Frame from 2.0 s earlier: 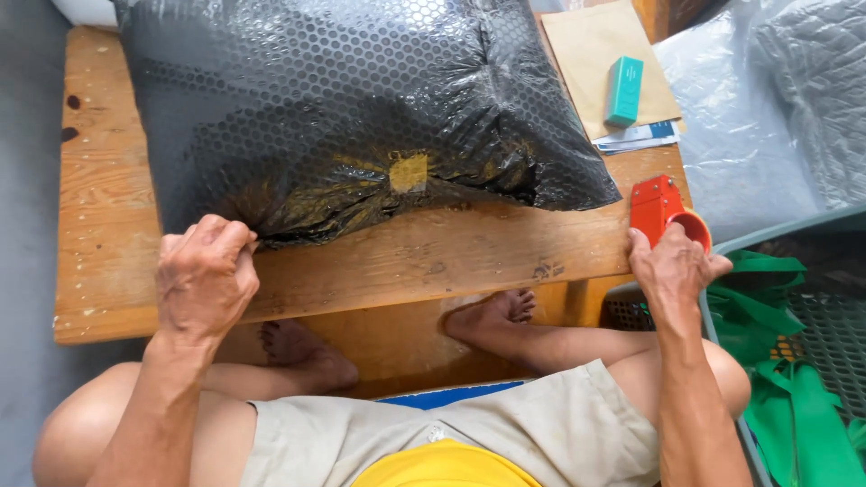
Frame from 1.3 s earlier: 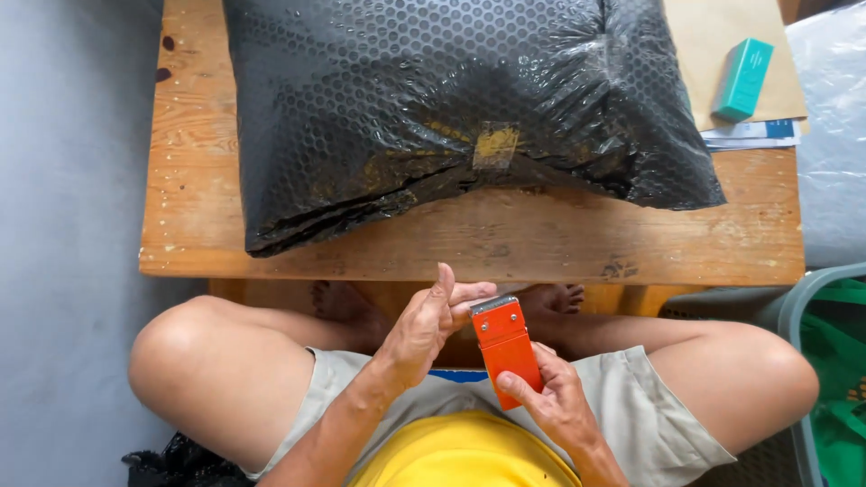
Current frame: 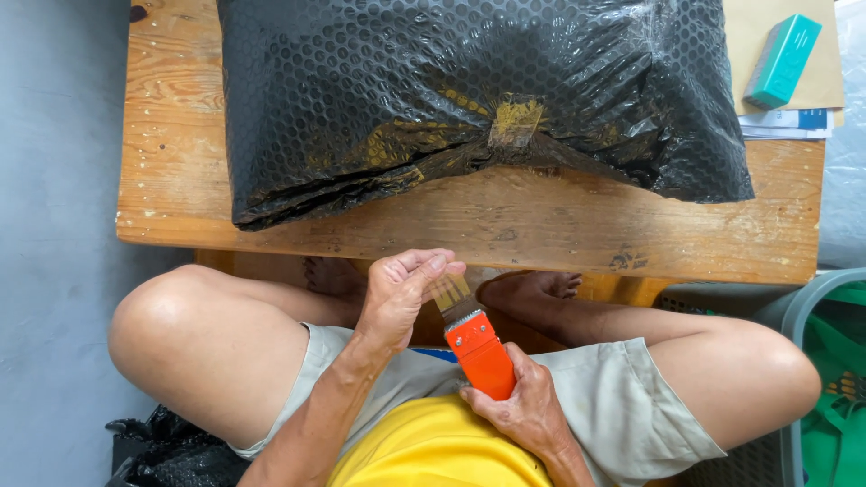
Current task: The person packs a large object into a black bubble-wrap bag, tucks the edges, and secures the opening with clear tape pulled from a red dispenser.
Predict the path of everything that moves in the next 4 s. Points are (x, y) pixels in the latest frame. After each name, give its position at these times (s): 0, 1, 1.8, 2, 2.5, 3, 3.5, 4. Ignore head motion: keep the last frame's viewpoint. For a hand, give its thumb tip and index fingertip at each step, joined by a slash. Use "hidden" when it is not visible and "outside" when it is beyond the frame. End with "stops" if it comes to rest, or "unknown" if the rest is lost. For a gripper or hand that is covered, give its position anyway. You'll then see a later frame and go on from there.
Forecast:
red tape dispenser: (480, 353) (587, 257) (587, 240) stops
black bubble-wrap bag: (476, 84) (476, 84) (476, 84) (476, 84) (476, 84) (460, 58) (447, 54) (433, 58)
piece of clear tape: (451, 288) (468, 297) (425, 283) (418, 292) (469, 274) (441, 272) (372, 240) (353, 206)
left hand: (444, 258)/(452, 255) (474, 329)/(469, 271) (382, 291)/(405, 240) (380, 303)/(392, 244) (333, 255)/(303, 234) (343, 188)/(356, 171) (335, 166)/(332, 186) (326, 175)/(331, 188)
right hand: (466, 390)/(493, 374) (539, 282)/(593, 282) (450, 288)/(438, 267) (439, 289)/(437, 287) (486, 283)/(493, 285) (447, 276)/(455, 271) (381, 233)/(393, 235) (369, 203)/(360, 198)

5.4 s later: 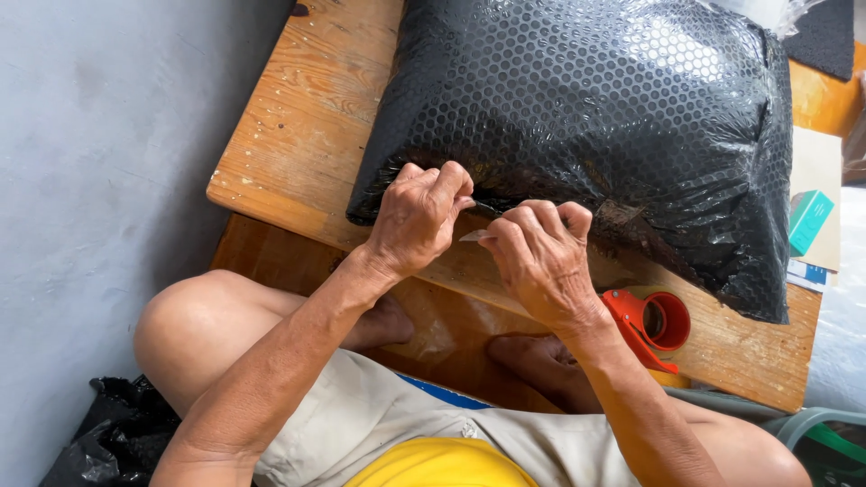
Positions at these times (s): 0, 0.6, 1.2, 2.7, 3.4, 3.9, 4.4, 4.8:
black bubble-wrap bag: (582, 129) (581, 128) (586, 128) (597, 130) (596, 128) (598, 131) (601, 131) (596, 122)
piece of clear tape: (476, 235) (467, 207) (494, 196) (516, 167) (539, 166) (539, 161) (524, 157) (526, 151)
left hand: (476, 197)/(464, 198) (483, 224)/(471, 187) (470, 196)/(471, 188) (472, 186)/(460, 152) (493, 171)/(460, 148) (492, 177)/(458, 146) (453, 200)/(458, 146) (437, 216)/(456, 163)
right hand: (486, 234)/(492, 235) (483, 202)/(494, 201) (476, 208)/(509, 159) (487, 163)/(524, 156) (500, 176)/(523, 153) (502, 183)/(524, 153) (487, 203)/(519, 150) (497, 219)/(521, 156)

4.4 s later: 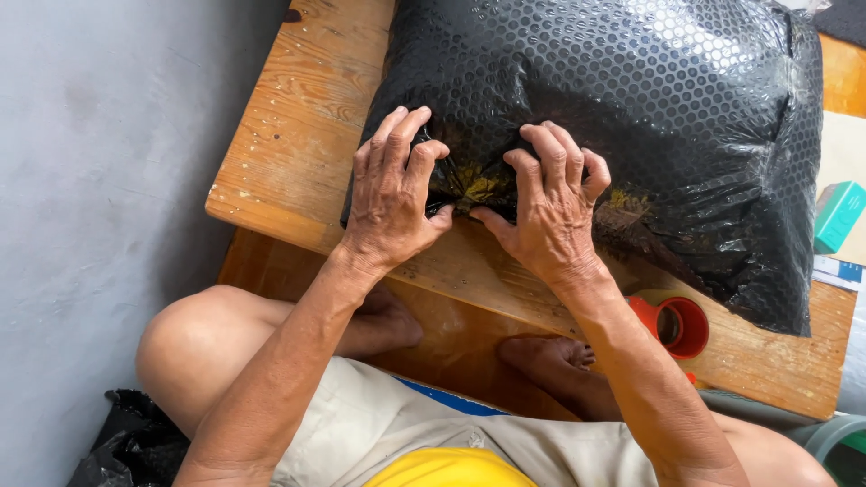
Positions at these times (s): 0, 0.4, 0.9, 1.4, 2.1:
black bubble-wrap bag: (599, 131) (593, 120) (581, 116) stops
left hand: (444, 210)/(442, 157) (427, 227)/(440, 175) (372, 225)/(387, 217) (370, 216)/(381, 212) (380, 214)/(368, 213)
right hand: (479, 212)/(507, 158) (489, 228)/(509, 165) (420, 251)/(411, 237) (405, 213)/(406, 223) (407, 209)/(409, 228)

